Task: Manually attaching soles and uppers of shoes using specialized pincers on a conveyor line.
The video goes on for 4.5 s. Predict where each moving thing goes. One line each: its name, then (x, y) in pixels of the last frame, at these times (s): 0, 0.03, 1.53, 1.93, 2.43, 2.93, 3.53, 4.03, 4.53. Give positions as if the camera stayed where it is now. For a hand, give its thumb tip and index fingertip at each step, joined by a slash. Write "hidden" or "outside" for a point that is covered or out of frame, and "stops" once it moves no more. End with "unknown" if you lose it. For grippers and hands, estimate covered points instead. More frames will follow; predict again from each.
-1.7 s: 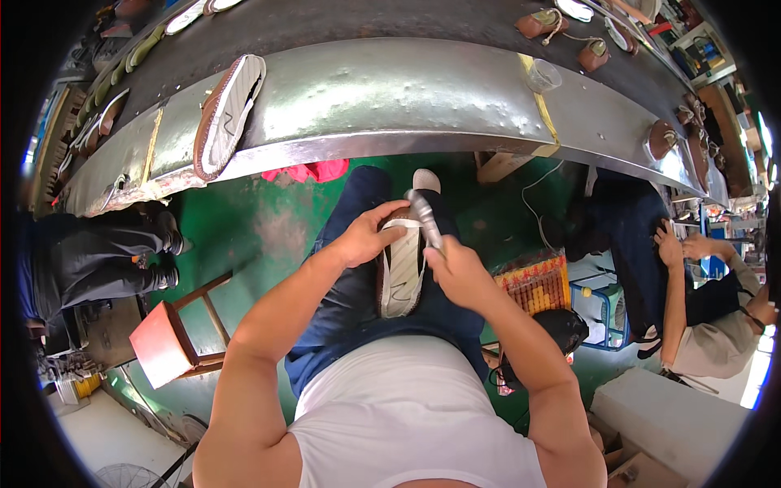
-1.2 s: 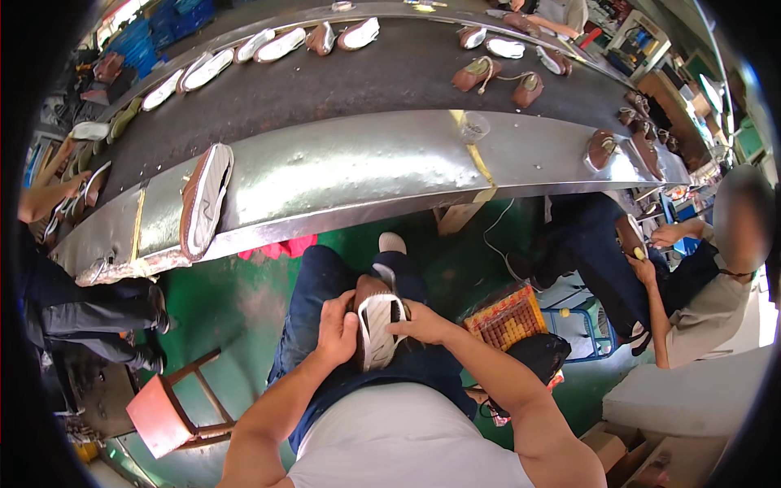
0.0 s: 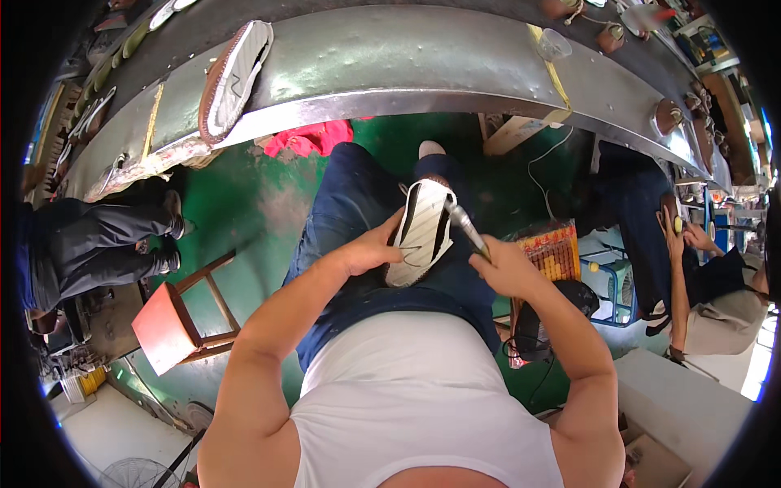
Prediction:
metal lasting pincers: (467, 228) (466, 240) (459, 243) (449, 224) (454, 236) (475, 238) (444, 244) (437, 244) (464, 236)
left hand: (402, 257)/(415, 214) (402, 260)/(412, 212) (417, 250)/(425, 219) (419, 259)/(430, 225) (406, 272)/(400, 224) (431, 191)/(417, 184) (387, 230)/(393, 222) (405, 222)/(396, 202) (416, 233)/(418, 202)
right hand: (471, 258)/(472, 249) (476, 263)/(476, 251) (481, 258)/(485, 251) (454, 236)/(469, 239) (460, 255)/(464, 261) (473, 264)/(468, 258) (460, 269)/(464, 261) (440, 268)/(439, 273) (461, 249)/(457, 255)

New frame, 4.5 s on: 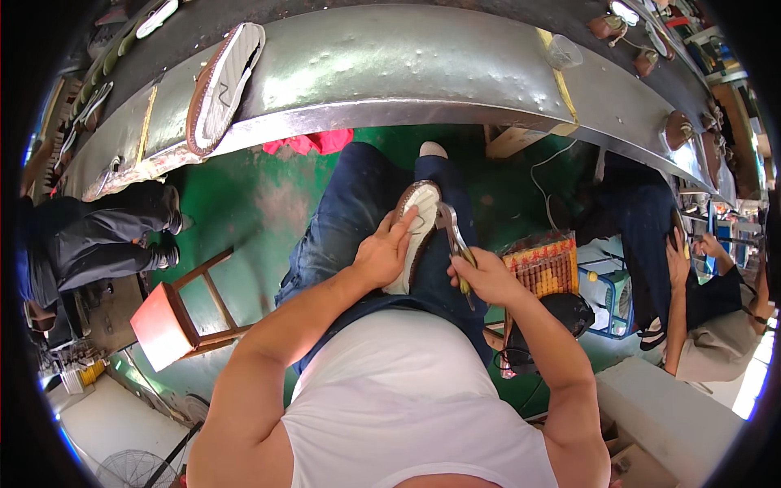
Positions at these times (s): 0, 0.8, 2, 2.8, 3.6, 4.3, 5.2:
metal lasting pincers: (458, 245) (465, 240) (450, 232) (420, 241) (421, 232) (428, 203) (430, 261)
brown shoe with white insole: (411, 237) (386, 202) outside stops
brown shoe with white insole: (225, 88) (225, 88) (236, 130) (385, 245) (386, 241) (395, 241) (421, 237)
left hand: (409, 240)/(412, 208) (355, 232)/(357, 182) (232, 72)/(237, 60) (378, 213)/(377, 182) (383, 198)/(385, 178) (370, 242)/(387, 194) (412, 272)/(402, 228)
right hand: (454, 259)/(450, 264) (467, 253)/(454, 261) (456, 241)/(444, 253) (420, 270)/(413, 268) (427, 261)/(433, 257) (400, 236)/(424, 222) (453, 271)/(453, 258)

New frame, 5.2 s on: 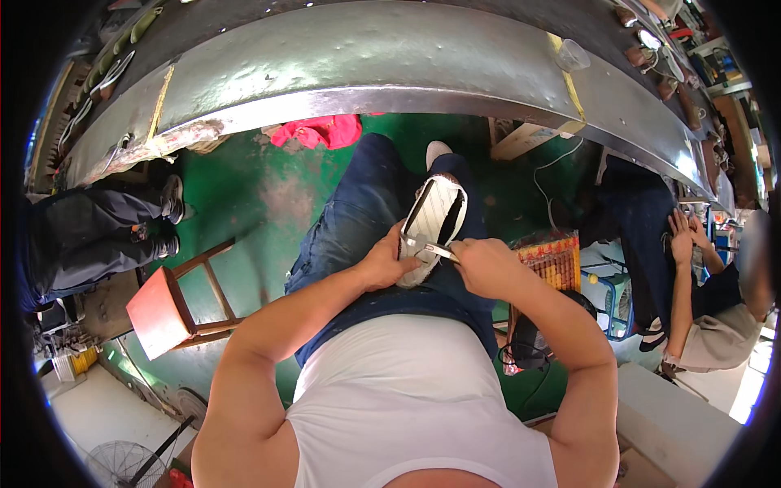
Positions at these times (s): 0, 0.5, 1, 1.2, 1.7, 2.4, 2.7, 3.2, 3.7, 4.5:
metal lasting pincers: (439, 251) (435, 242) (448, 236) (451, 220) (443, 201) (486, 217) (454, 246) (439, 237) (474, 214) (445, 267)
brown shoe with white insole: (430, 229) (423, 231) (423, 221) (426, 220) (423, 221) (417, 214) (418, 231) (415, 229) (419, 231) (421, 233)
left hand: (420, 263)/(410, 220) (398, 217)/(422, 216) (398, 208)/(401, 203) (413, 219)/(411, 191) (420, 242)/(404, 197) (438, 175)/(427, 159) (404, 228)/(403, 223) (403, 202)/(420, 197) (433, 214)/(421, 206) (438, 222)/(425, 212)
right hand: (462, 262)/(462, 249) (456, 268)/(463, 261) (456, 265)/(460, 251) (463, 243)/(470, 233) (450, 217)/(460, 221) (478, 242)/(476, 241) (462, 272)/(465, 270) (441, 259)/(452, 261) (474, 233)/(480, 239) (461, 284)/(471, 282)

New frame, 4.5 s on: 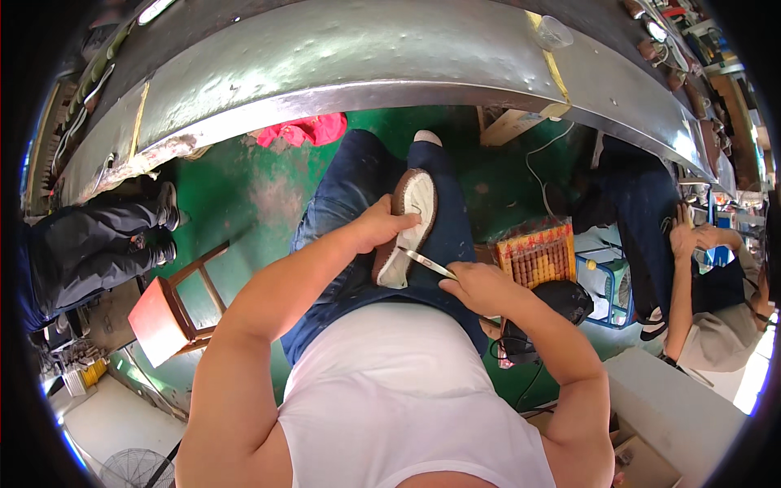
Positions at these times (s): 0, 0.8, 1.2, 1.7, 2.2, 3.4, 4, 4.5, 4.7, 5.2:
metal lasting pincers: (428, 264) (433, 238) (436, 258) (618, 88) (616, 91) (614, 93) (486, 142) (428, 215) (419, 224) (416, 202)
brown shoe with white insole: (405, 228) (406, 227) (405, 225) outside outside outside stops
brown shoe with white insole: hidden hidden hidden outside outside outside (248, 72) (381, 215) stops
brown shoe with white insole: hidden hidden hidden outside outside outside (203, 59) stops
left hand: (420, 217)/(408, 206) (396, 241)/(385, 215) (387, 216)/(398, 215) (375, 7)/outside outside (252, 8)/(240, 12) (282, 21)/(265, 13) (380, 185)/(366, 144) (373, 184)/(374, 155) (378, 176)/(386, 158)
right hand: (445, 280)/(457, 277) (444, 260)/(453, 268) (446, 280)/(454, 286) (616, 106)/(624, 104) (614, 101)/(628, 102) (613, 102)/(626, 104) (481, 171)/(472, 173) (433, 247)/(434, 239) (422, 255)/(416, 246) (417, 227)/(423, 229)

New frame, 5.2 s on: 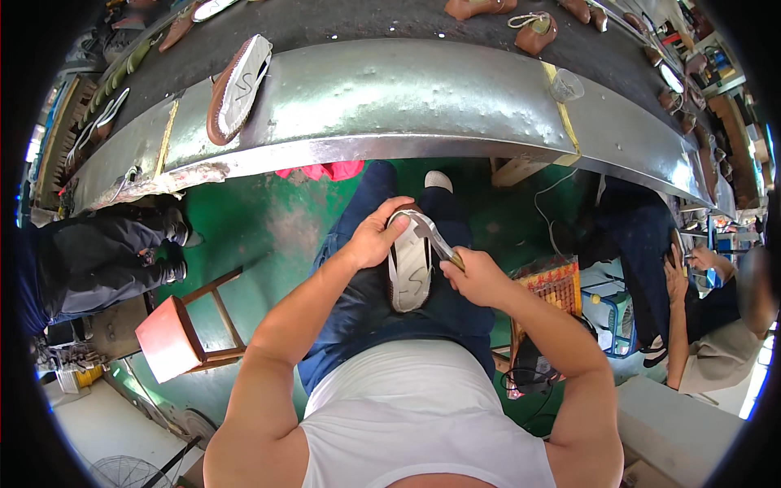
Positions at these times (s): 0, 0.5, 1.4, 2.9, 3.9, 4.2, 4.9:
metal lasting pincers: (441, 245) (442, 251) (452, 231) (462, 262) (472, 256) (490, 255) (454, 275)
brown shoe with white insole: (409, 259) (414, 257) (419, 257) (435, 249) (425, 248) (419, 241) (427, 273)
left hand: (407, 220)/(414, 202) (413, 217)/(418, 203) (399, 265)/(404, 230) (421, 270)/(423, 240) (396, 298)/(393, 243) (441, 211)/(428, 193) (417, 271)/(411, 273)
right hand: (441, 268)/(446, 270) (452, 275)/(458, 268) (437, 264)/(453, 253) (474, 276)/(480, 270) (474, 269)/(471, 282) (482, 276)/(481, 278) (466, 299)/(471, 304)

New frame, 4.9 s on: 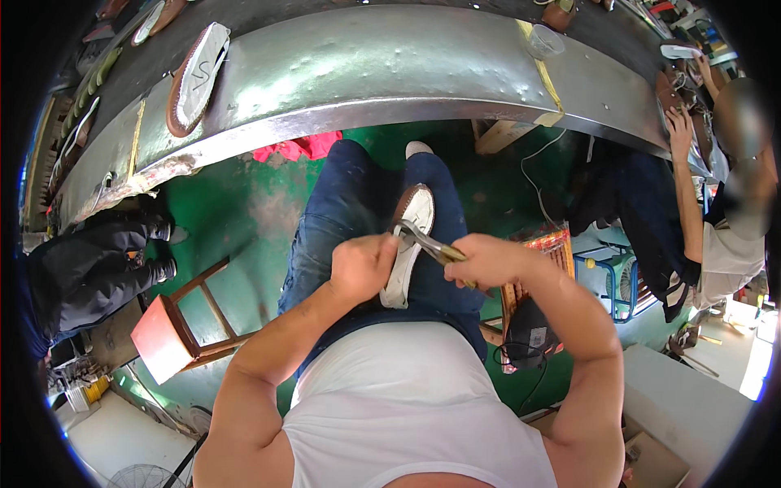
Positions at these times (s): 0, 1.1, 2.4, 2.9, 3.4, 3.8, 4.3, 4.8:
metal lasting pincers: (433, 246) (464, 226) (422, 282) (451, 272) (435, 246) (454, 241) (448, 240) (447, 240)
brown shoe with white insole: (406, 246) (402, 241) (400, 246) (407, 241) (400, 244) (342, 89) outside outside
brown shoe with white insole: (198, 79) (198, 79) (198, 79) (198, 79) (198, 79) (198, 79) (198, 79) (239, 134)
left hand: (394, 245)/(389, 247) (401, 217)/(401, 207) (406, 229)/(406, 216) (402, 250)/(387, 224) (396, 282)/(378, 229) (304, 92)/(318, 72) outside (227, 62)/(241, 49)
right hand: (448, 272)/(454, 276) (473, 252)/(469, 251) (437, 299)/(450, 290) (462, 287)/(477, 302) (446, 265)/(453, 274) (462, 250)/(452, 264) (457, 248)/(446, 263) (447, 250)/(446, 264)

